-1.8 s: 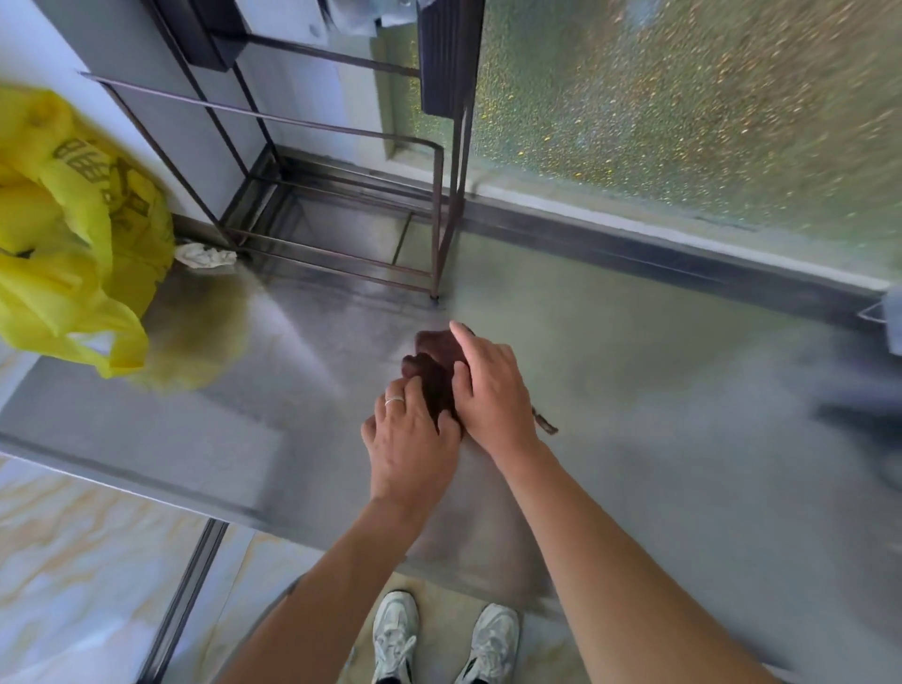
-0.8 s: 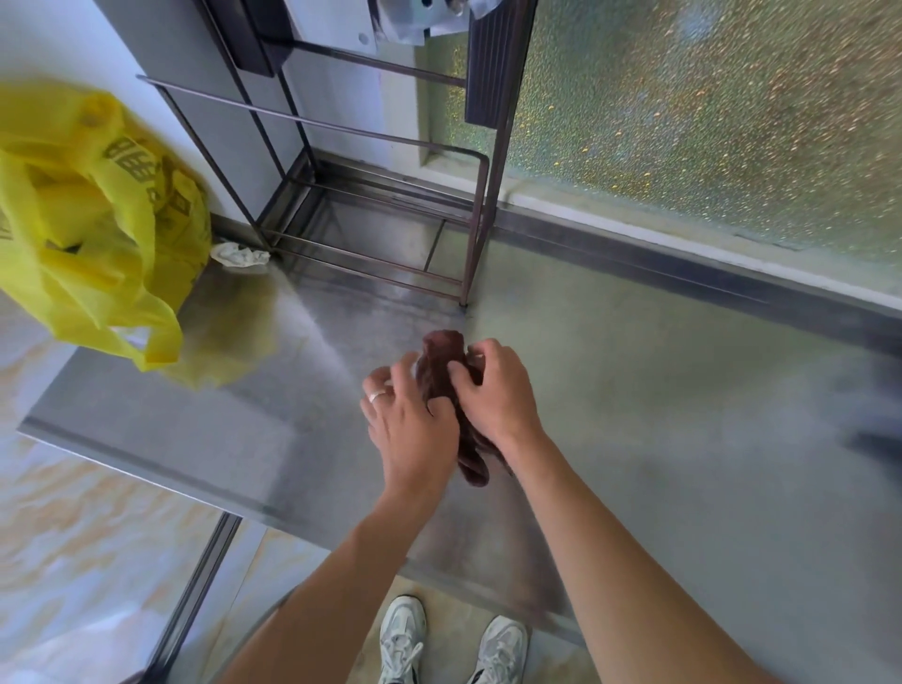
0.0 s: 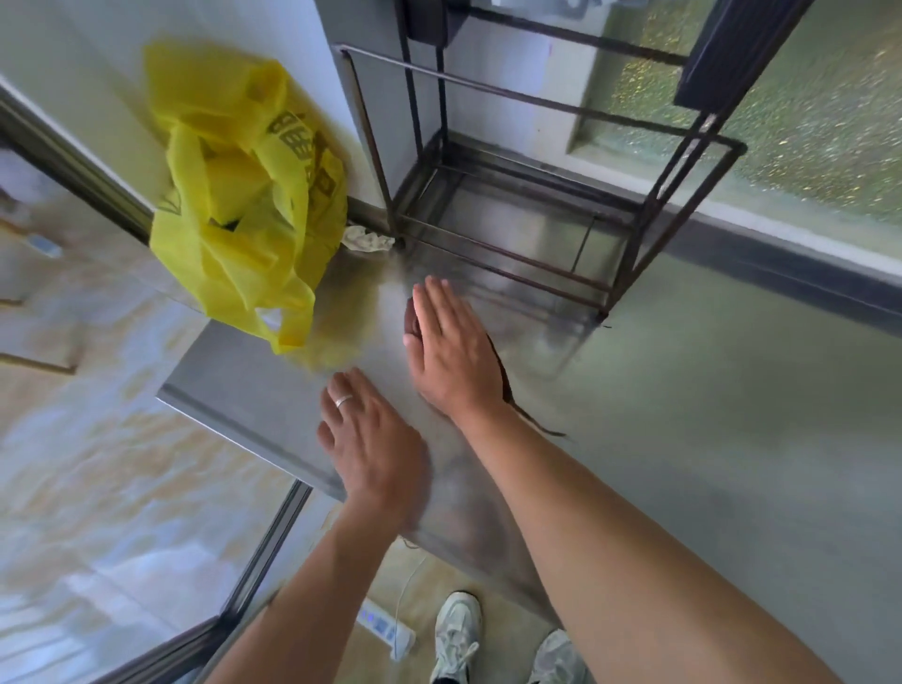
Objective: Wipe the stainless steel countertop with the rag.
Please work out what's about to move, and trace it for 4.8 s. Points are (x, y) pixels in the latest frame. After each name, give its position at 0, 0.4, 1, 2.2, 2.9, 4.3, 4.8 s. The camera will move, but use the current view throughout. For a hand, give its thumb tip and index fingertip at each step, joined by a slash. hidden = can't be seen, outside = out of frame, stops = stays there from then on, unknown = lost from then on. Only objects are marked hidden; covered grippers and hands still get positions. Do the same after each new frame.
dark brown rag: (454, 350) (430, 361) (628, 417) (794, 531) (687, 310) (660, 284) (623, 377)
left hand: (382, 427)/(355, 378) (368, 414)/(339, 375) (524, 479)/(531, 428) (560, 484)/(583, 429) (630, 385)/(645, 342) (641, 386)/(652, 333) (546, 417)/(548, 376)
right hand: (413, 332)/(426, 291) (387, 353)/(371, 324) (621, 389)/(618, 353) (797, 509)/(832, 484) (674, 294)/(669, 278) (653, 285)/(649, 258) (612, 376)/(611, 347)

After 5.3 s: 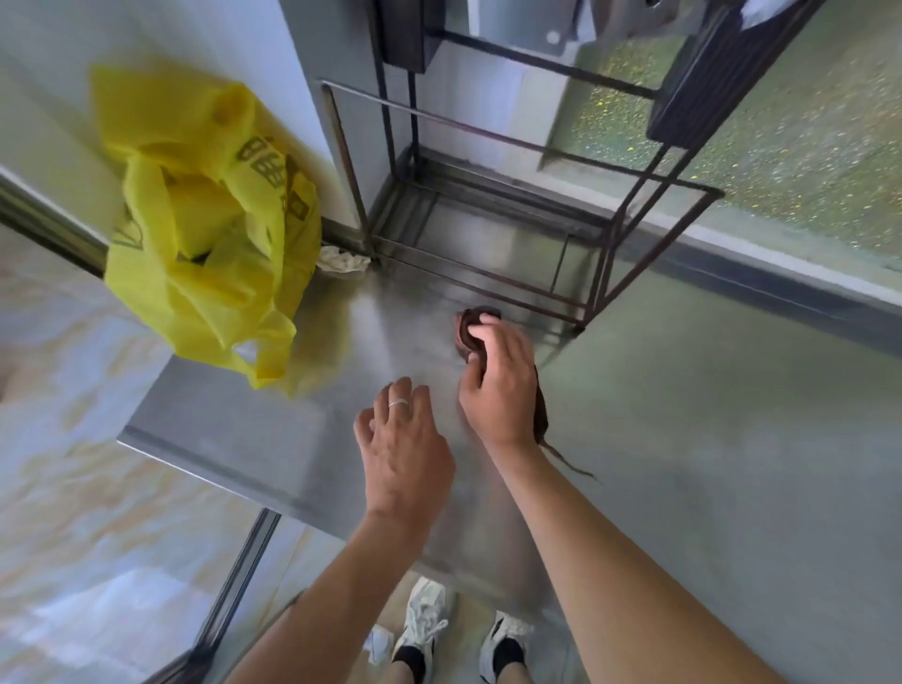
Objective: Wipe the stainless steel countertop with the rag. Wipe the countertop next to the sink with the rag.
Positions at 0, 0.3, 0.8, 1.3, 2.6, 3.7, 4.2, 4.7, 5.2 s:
dark brown rag: (493, 367) (393, 387) (366, 455) (567, 512) (623, 563) outside outside outside hidden
left hand: (424, 445)/(427, 416) (343, 431)/(335, 407) (297, 458)/(302, 434) (385, 472)/(321, 422) (545, 563)/(517, 498) (797, 679)/(797, 632) outside outside unknown
right hand: (484, 361)/(477, 336) (374, 384)/(364, 364) (322, 436)/(322, 431) (556, 491)/(571, 459) (611, 566)/(605, 531) outside outside outside unknown

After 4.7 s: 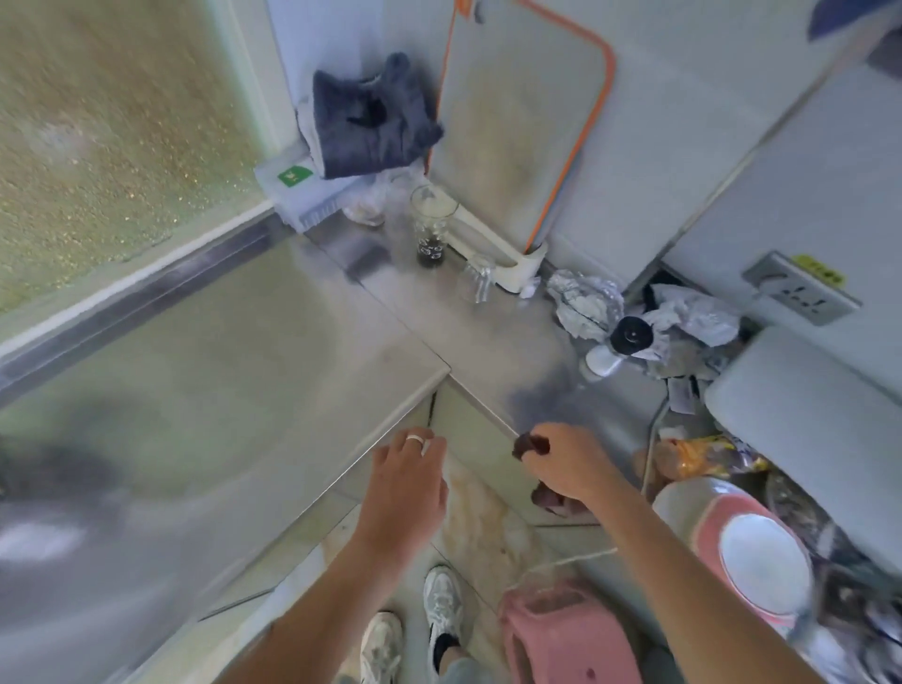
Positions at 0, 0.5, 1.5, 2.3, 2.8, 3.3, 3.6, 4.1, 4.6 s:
dark brown rag: (547, 472) outside outside outside outside outside outside outside outside
left hand: (430, 488)/(442, 462) (600, 633)/(610, 624) outside outside outside outside outside outside outside
right hand: (529, 449)/(532, 459) outside outside outside outside outside outside outside outside

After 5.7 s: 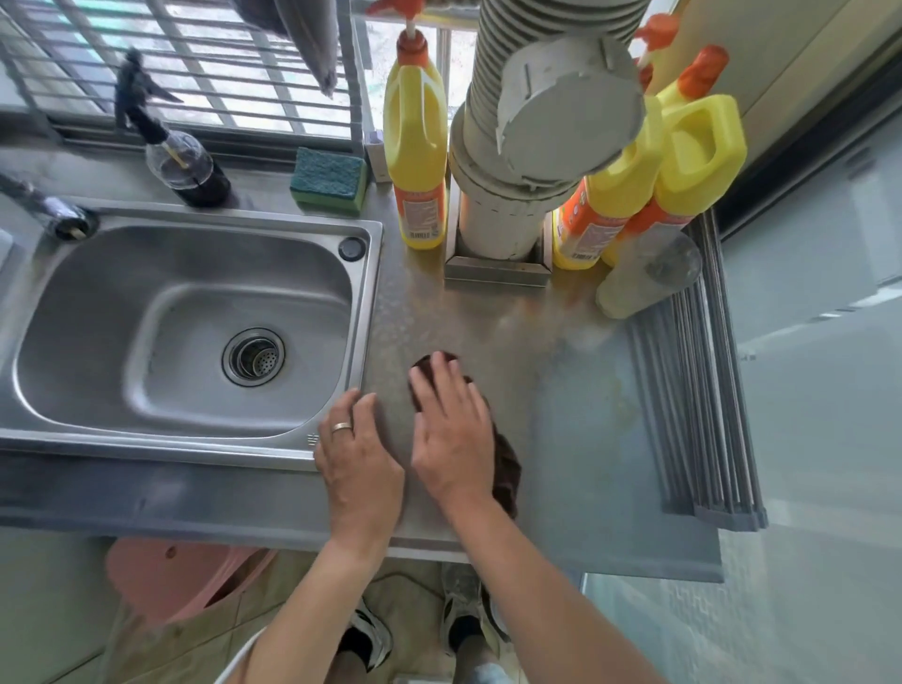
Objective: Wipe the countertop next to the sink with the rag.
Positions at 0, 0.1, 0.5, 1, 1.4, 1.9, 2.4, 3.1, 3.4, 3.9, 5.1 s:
dark brown rag: (469, 433) (452, 450) (535, 456) (581, 405) (475, 422) (475, 422) (494, 414) (488, 372) (457, 368) (571, 352) (482, 480)
left hand: (374, 442)/(374, 406) (360, 439)/(361, 406) (451, 457)/(461, 410) (461, 465)/(475, 412) (451, 434)/(448, 400) (436, 445)/(437, 389) (425, 441)/(433, 408) (414, 442)/(411, 397) (408, 450)/(386, 400) (395, 454)/(386, 401) (352, 532)/(354, 453)
right hand: (422, 415)/(420, 367) (396, 437)/(389, 391) (547, 443)/(544, 402) (574, 384)/(597, 346) (457, 394)/(437, 368) (474, 347)/(489, 382) (456, 374)/(477, 340) (451, 382)/(480, 329) (429, 376)/(420, 338) (546, 342)/(570, 312) (448, 488)/(494, 441)

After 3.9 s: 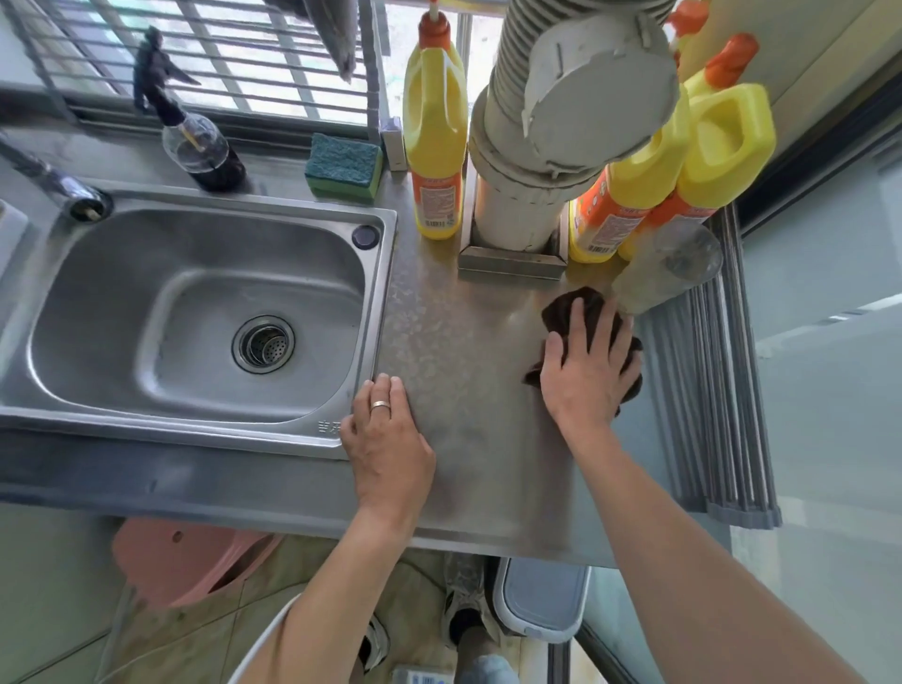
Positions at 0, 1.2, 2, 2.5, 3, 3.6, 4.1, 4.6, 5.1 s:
dark brown rag: (585, 346) (493, 471) (454, 362) (454, 438) (615, 512) (411, 412) (485, 375) (583, 451) (354, 449)
left hand: (406, 443)/(397, 389) (361, 519)/(365, 441) (347, 490)/(355, 426) (370, 524)/(364, 446) (395, 528)/(395, 458) (333, 475)/(344, 435) (384, 465)/(382, 421) (358, 463)/(362, 428) (250, 493)/(252, 445)
right hand: (560, 335)/(585, 305) (458, 478)/(505, 432) (421, 367)/(431, 325) (431, 453)/(440, 402) (587, 502)/(623, 470) (379, 411)/(394, 366) (469, 384)/(471, 337) (563, 443)/(591, 409) (328, 462)/(349, 404)

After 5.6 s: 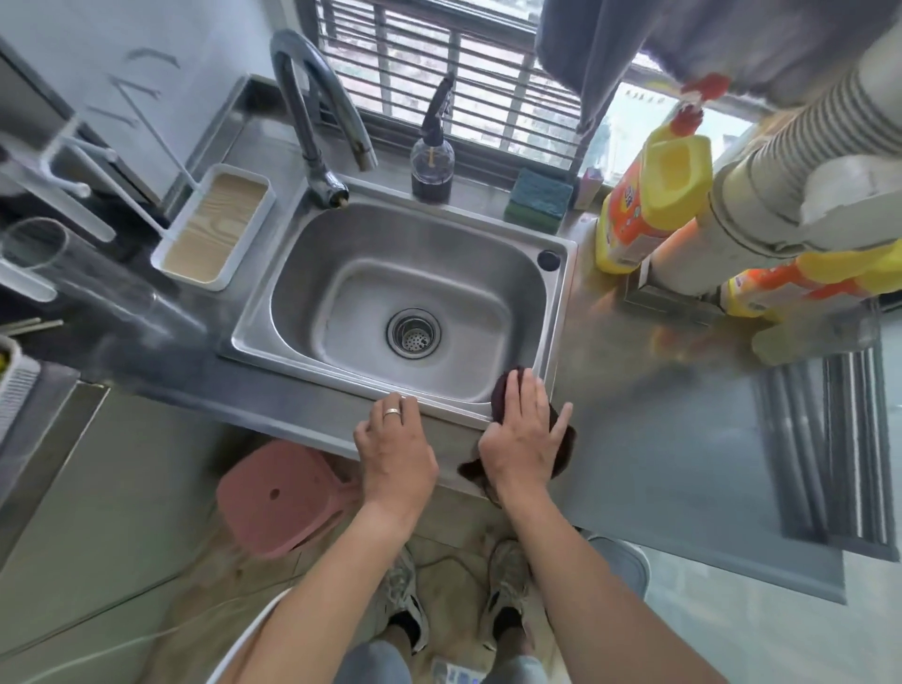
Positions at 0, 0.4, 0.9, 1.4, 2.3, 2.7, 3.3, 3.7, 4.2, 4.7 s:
dark brown rag: (519, 434) (487, 447) (532, 469) (765, 520) (426, 432) (294, 390) (255, 377) (403, 427) (623, 476) (526, 473)
left hand: (418, 454)/(411, 412) (403, 457)/(405, 414) (489, 436)/(492, 410) (599, 485)/(610, 445) (370, 417)/(373, 405) (228, 421)/(223, 397) (212, 425)/(210, 403) (337, 443)/(345, 427) (422, 456)/(414, 433) (397, 444)/(401, 432)
right hand: (499, 430)/(516, 378) (465, 467)/(476, 401) (500, 470)/(500, 426) (758, 516)/(766, 485) (382, 459)/(382, 409) (258, 415)/(254, 374) (226, 411)/(215, 369) (387, 445)/(375, 409) (609, 482)/(603, 441) (490, 461)/(530, 434)

